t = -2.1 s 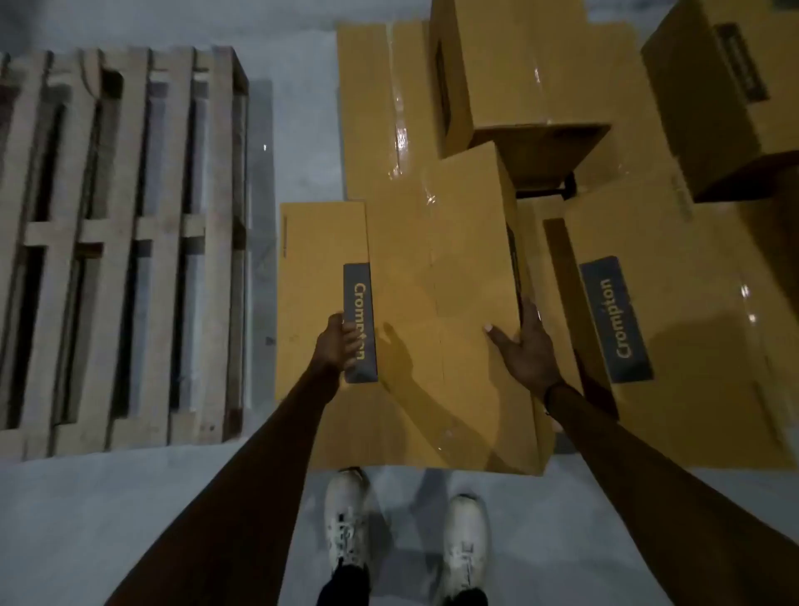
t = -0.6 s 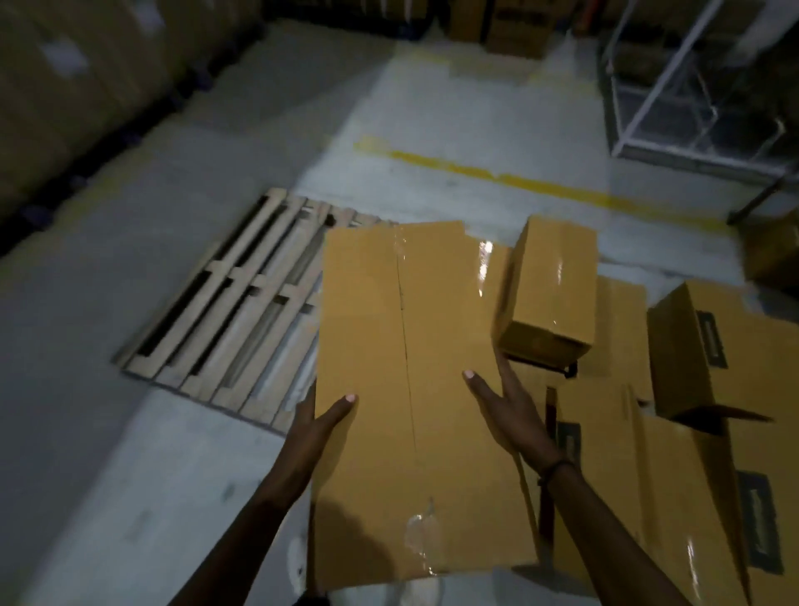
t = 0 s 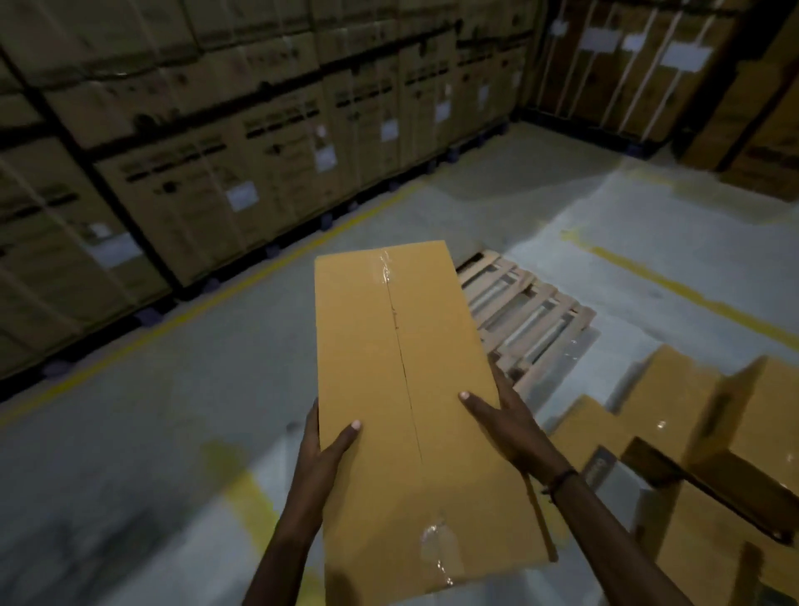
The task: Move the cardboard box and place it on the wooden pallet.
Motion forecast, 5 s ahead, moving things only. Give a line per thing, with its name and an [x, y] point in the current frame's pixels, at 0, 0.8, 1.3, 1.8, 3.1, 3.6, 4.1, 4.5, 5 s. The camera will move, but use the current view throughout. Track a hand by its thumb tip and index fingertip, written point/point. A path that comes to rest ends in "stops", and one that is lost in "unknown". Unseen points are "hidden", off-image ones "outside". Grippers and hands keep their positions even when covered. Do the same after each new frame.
brown taped cardboard box: [415, 419] [276, 283] [301, 204] [351, 166] [452, 243] [456, 256] [454, 252] [459, 248] [459, 244]
left hand: [356, 421]/[328, 392] [231, 285]/[207, 285] [269, 193]/[253, 193] [329, 158]/[325, 156] [435, 237]/[436, 234] [439, 251]/[439, 248] [421, 259]/[422, 258] [427, 256]/[428, 255] [426, 254]/[425, 250]
right hand: [463, 394]/[476, 354] [311, 263]/[330, 241] [332, 192]/[352, 182] [373, 162]/[395, 156] [461, 250]/[476, 251] [463, 265]/[478, 268] [447, 279]/[456, 283] [454, 275]/[463, 280] [456, 270]/[468, 277]

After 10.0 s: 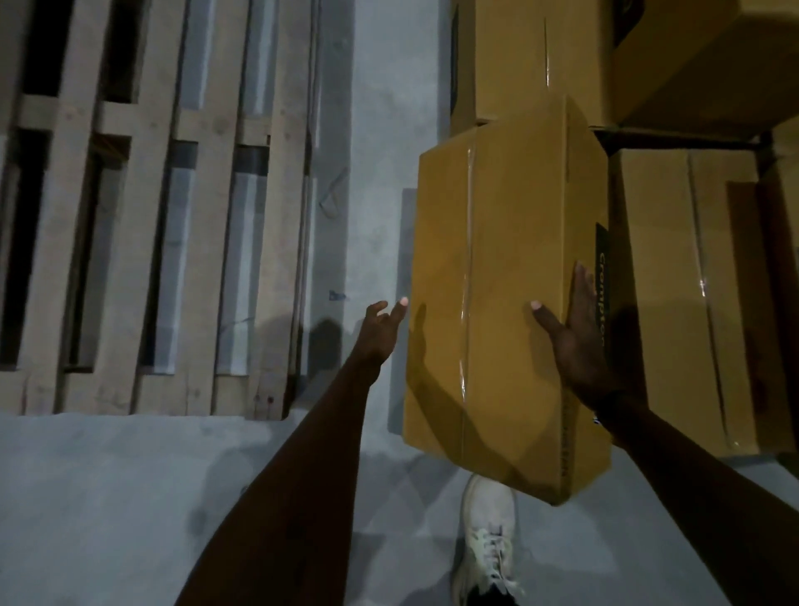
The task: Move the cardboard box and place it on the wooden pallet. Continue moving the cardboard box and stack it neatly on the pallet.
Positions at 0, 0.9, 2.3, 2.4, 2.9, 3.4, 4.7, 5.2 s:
brown taped cardboard box: [506, 300] [476, 272] hidden hidden hidden hidden outside outside
left hand: [406, 294]/[385, 299] [341, 266]/[330, 271] unknown
right hand: [535, 299]/[584, 263] [638, 211]/[643, 141] unknown

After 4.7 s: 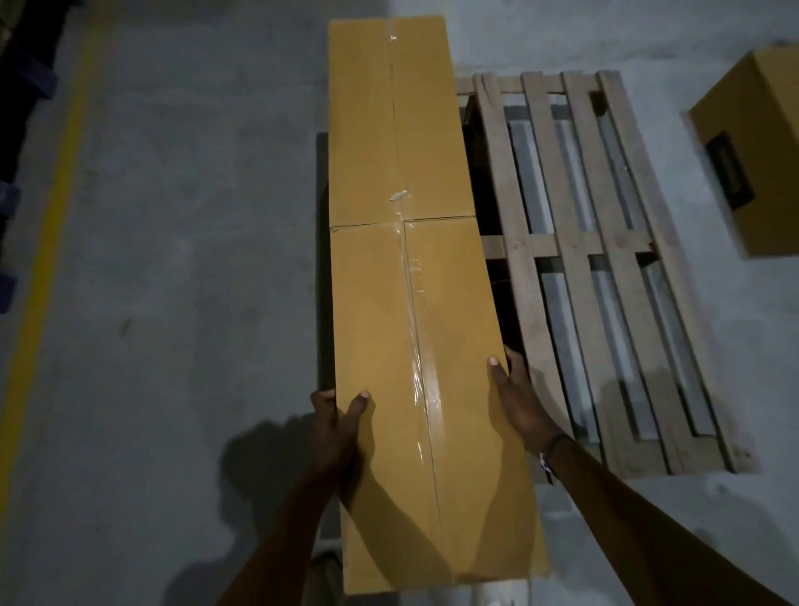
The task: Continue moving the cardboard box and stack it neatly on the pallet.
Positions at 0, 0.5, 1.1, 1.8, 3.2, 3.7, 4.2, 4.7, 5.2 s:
brown taped cardboard box: [427, 397] [423, 387] [425, 380] [420, 345] stops
left hand: [365, 396]/[343, 396] [369, 395]/[347, 392] [369, 534]/[358, 511] [362, 512]/[350, 490] unknown
right hand: [492, 359]/[495, 345] [491, 357]/[495, 343] [517, 503]/[518, 471] [514, 487]/[512, 458] unknown

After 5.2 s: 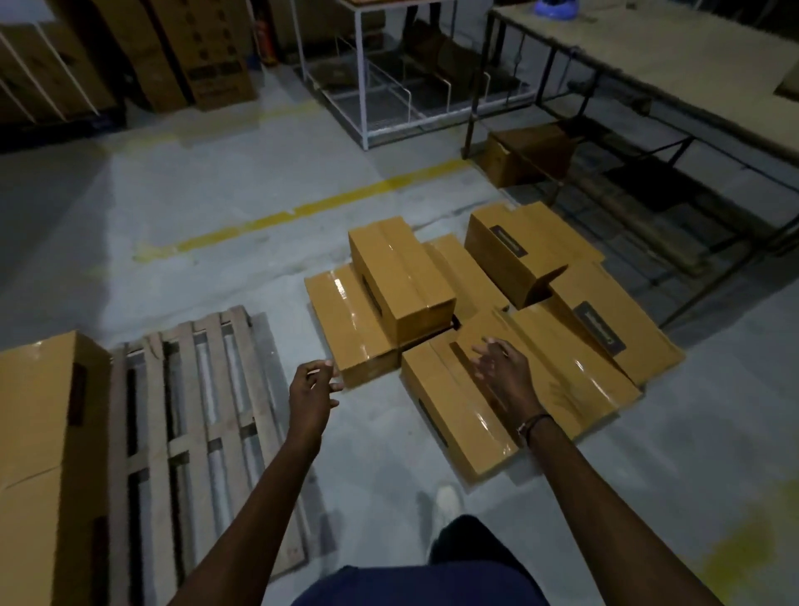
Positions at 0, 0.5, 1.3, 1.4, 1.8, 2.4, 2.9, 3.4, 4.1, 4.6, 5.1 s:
brown taped cardboard box: [399, 277] [399, 277] [399, 277] [399, 277] [402, 273] [394, 256] [368, 272] [273, 398] outside outside outside
left hand: [327, 361]/[331, 364] [367, 272]/[366, 280] [370, 251]/[359, 261] [373, 255]/[360, 264] [383, 269]/[369, 271] [368, 244]/[350, 245] [323, 267]/[299, 268] [194, 443]/[150, 455] outside outside outside
right hand: [486, 343]/[478, 342] [492, 254]/[490, 256] [429, 241]/[436, 241] [426, 247]/[433, 246] [420, 255]/[430, 262] [416, 232]/[425, 234] [394, 231]/[400, 230] [296, 336]/[293, 309] outside outside outside

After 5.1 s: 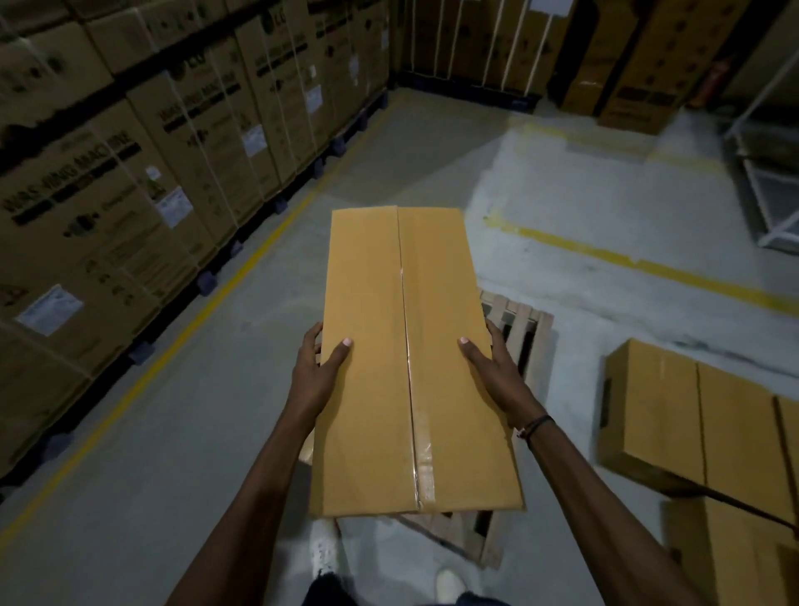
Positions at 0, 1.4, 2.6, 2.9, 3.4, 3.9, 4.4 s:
brown taped cardboard box: [408, 359] [474, 287] [454, 319] [454, 319] [453, 318] [452, 316] [454, 308]
left hand: [346, 337]/[324, 322] [445, 267]/[437, 258] [429, 309]/[426, 302] [428, 312]/[425, 304] [419, 340]/[419, 326] [411, 359]/[413, 332] [415, 346]/[414, 328]
right hand: [463, 335]/[478, 314] [506, 288]/[524, 288] [480, 327]/[489, 327] [479, 329]/[489, 329] [463, 353]/[476, 352] [459, 362]/[474, 359] [463, 351]/[477, 348]

